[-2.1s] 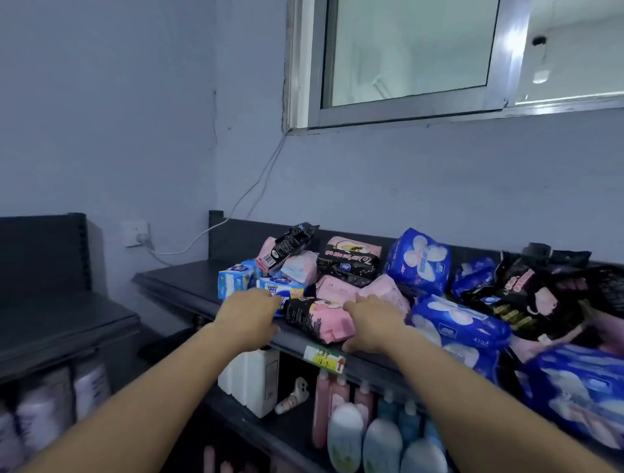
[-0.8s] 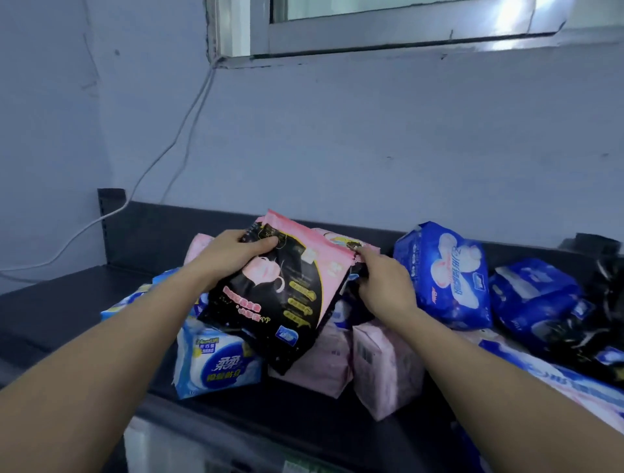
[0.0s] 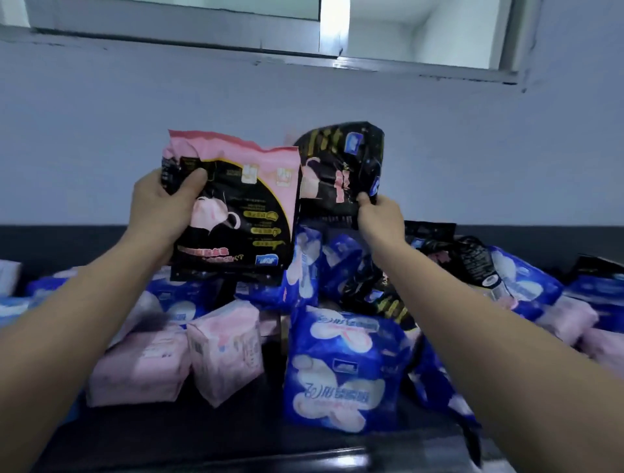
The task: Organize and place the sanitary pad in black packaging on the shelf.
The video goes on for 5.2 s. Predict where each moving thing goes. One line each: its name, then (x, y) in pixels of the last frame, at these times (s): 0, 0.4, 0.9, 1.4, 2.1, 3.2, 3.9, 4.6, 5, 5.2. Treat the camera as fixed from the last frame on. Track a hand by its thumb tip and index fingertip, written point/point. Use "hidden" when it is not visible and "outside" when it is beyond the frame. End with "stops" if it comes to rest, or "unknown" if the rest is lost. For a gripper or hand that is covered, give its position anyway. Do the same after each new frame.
black and pink sanitary pad pack: (234, 205) (272, 235) (184, 191) hidden hidden hidden hidden hidden hidden hidden
black and pink sanitary pad pack: (338, 174) (366, 216) (308, 110) outside hidden hidden hidden hidden hidden hidden
black and pink sanitary pad pack: (382, 297) (388, 298) (330, 224) outside hidden hidden hidden hidden hidden hidden
left hand: (199, 167)/(200, 176) (234, 196)/(238, 207) (106, 143)/(115, 159) unknown
right hand: (362, 191)/(357, 210) (394, 246)/(400, 253) (342, 152)/(371, 173) outside unknown

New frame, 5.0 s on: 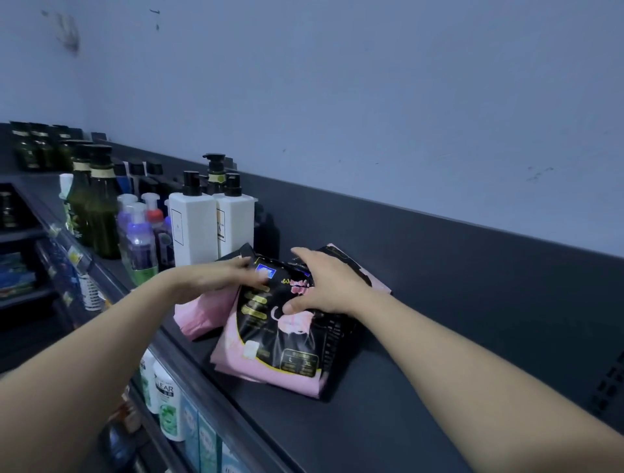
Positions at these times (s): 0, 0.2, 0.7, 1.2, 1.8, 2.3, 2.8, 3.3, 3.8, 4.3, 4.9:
black and pink sanitary pad pack: (281, 327) (274, 323) (284, 332) (267, 318) hidden hidden hidden hidden hidden hidden hidden
left hand: (275, 279)/(262, 276) (269, 318)/(265, 280) (270, 296)/(283, 231) (461, 337)/(449, 294) unknown
right hand: (283, 312)/(293, 253) (288, 314)/(308, 270) (328, 332)/(339, 282) (593, 433)/(584, 336) unknown

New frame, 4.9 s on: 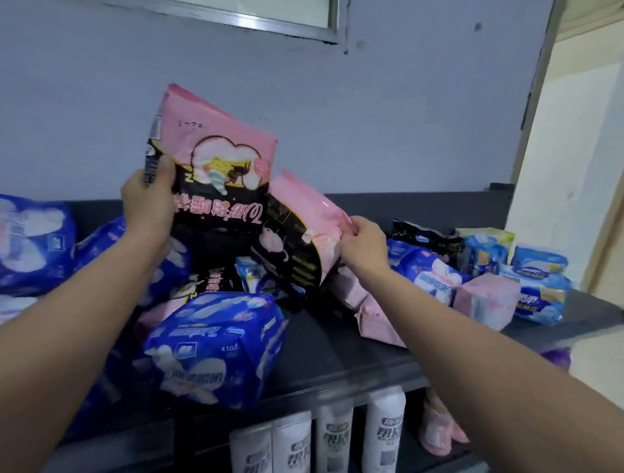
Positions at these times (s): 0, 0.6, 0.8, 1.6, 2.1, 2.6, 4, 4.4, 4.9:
black and pink sanitary pad pack: (215, 171) (287, 200) (250, 195) (162, 165) (62, 166) (33, 148) outside hidden hidden
black and pink sanitary pad pack: (297, 234) (322, 251) (288, 255) (178, 253) (110, 255) (89, 246) (4, 287) outside hidden
black and pink sanitary pad pack: (427, 239) (427, 239) (417, 235) (344, 216) (289, 222) (251, 241) (299, 221) (220, 273) hidden
black and pink sanitary pad pack: (195, 291) (195, 291) (195, 291) (195, 291) (195, 291) (174, 309) (191, 190) (45, 146) hidden
left hand: (170, 150)/(176, 174) (244, 189)/(257, 199) (208, 187)/(216, 197) (100, 154)/(108, 167) outside/(1, 174) outside outside unknown
right hand: (347, 228)/(347, 241) (378, 209)/(370, 218) (417, 246)/(428, 230) (304, 175)/(291, 172) (194, 223)/(189, 194) (187, 257)/(179, 256) (249, 169)/(251, 173) (163, 138)/(162, 147) unknown

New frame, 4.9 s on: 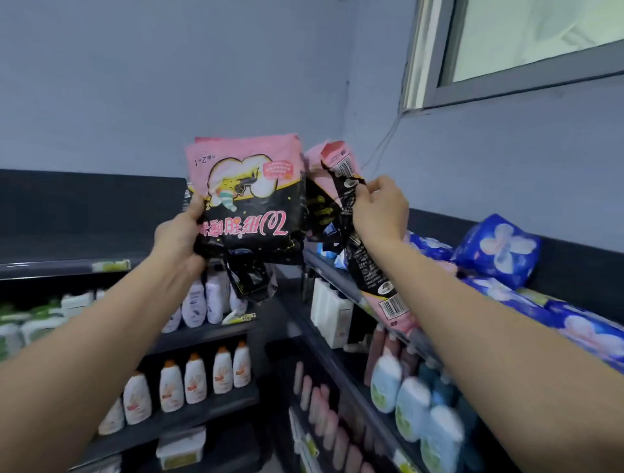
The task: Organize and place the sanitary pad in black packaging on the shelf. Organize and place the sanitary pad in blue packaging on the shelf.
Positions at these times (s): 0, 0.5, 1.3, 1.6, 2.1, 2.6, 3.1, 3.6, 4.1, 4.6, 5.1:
black and pink sanitary pad pack: (248, 198) (26, 204) outside outside outside outside outside outside hidden hidden hidden
black and pink sanitary pad pack: (249, 275) (19, 276) outside outside outside outside outside outside hidden hidden hidden
black and pink sanitary pad pack: (378, 285) (182, 269) outside outside outside outside outside outside outside hidden hidden
black and pink sanitary pad pack: (333, 193) (151, 192) outside outside outside outside outside outside outside hidden hidden
left hand: (207, 192)/(214, 203) outside outside outside outside outside outside outside outside (119, 223)/(125, 212) (195, 232)/(205, 222)
right hand: (363, 184)/(363, 191) (158, 180)/(156, 187) outside outside outside outside outside outside (49, 227)/(62, 217) (153, 233)/(167, 222) (220, 246)/(237, 237)

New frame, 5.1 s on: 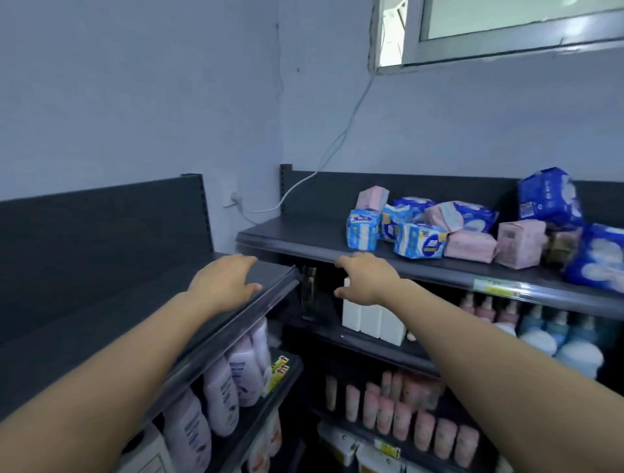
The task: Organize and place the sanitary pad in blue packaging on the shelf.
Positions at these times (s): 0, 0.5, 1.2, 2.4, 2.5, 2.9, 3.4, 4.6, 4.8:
blue sanitary pad pack: (413, 207) (413, 207) (432, 200) (429, 173) (434, 168) (477, 163) (539, 180) (542, 238) (482, 233)
blue sanitary pad pack: (473, 216) (473, 216) (473, 216) (502, 198) (507, 197) (529, 184) outside (603, 138) (540, 136)
blue sanitary pad pack: (549, 199) (549, 199) (549, 199) (549, 199) (558, 198) (579, 201) outside outside outside
blue sanitary pad pack: (597, 257) (597, 257) (597, 257) (597, 257) (597, 257) (597, 257) (597, 257) (612, 214) (539, 205)
left hand: (262, 282)/(256, 259) (381, 247)/(375, 228) (435, 207)/(431, 203) (421, 160)/(414, 165) (424, 155)/(418, 161) (464, 148)/(459, 155) (557, 143)/(551, 147) (574, 191)/(572, 194) (507, 187)/(508, 190)
right hand: (334, 289)/(337, 265) (441, 258)/(443, 240) (495, 221)/(501, 213) (531, 185)/(537, 181) (539, 186)/(545, 182) (567, 176)/(565, 183) outside outside (577, 137)/(579, 143)

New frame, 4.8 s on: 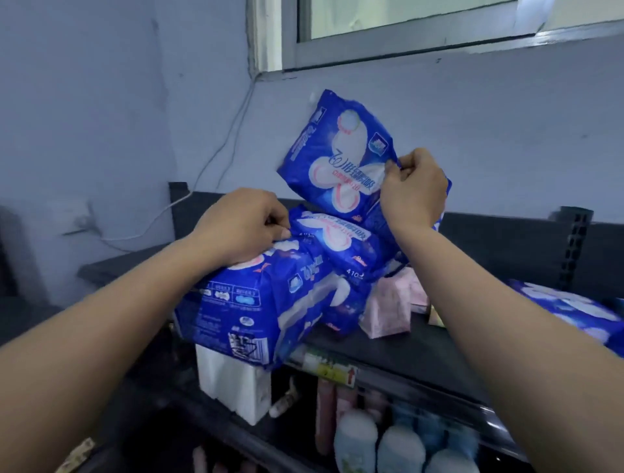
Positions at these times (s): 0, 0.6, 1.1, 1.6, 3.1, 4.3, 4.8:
blue sanitary pad pack: (253, 300) outside hidden hidden hidden hidden hidden
blue sanitary pad pack: (338, 156) outside hidden hidden hidden hidden hidden
blue sanitary pad pack: (405, 229) outside hidden hidden hidden hidden hidden
blue sanitary pad pack: (341, 258) outside hidden hidden hidden hidden hidden
left hand: (288, 231)/(284, 236) outside unknown
right hand: (396, 159)/(398, 167) outside unknown

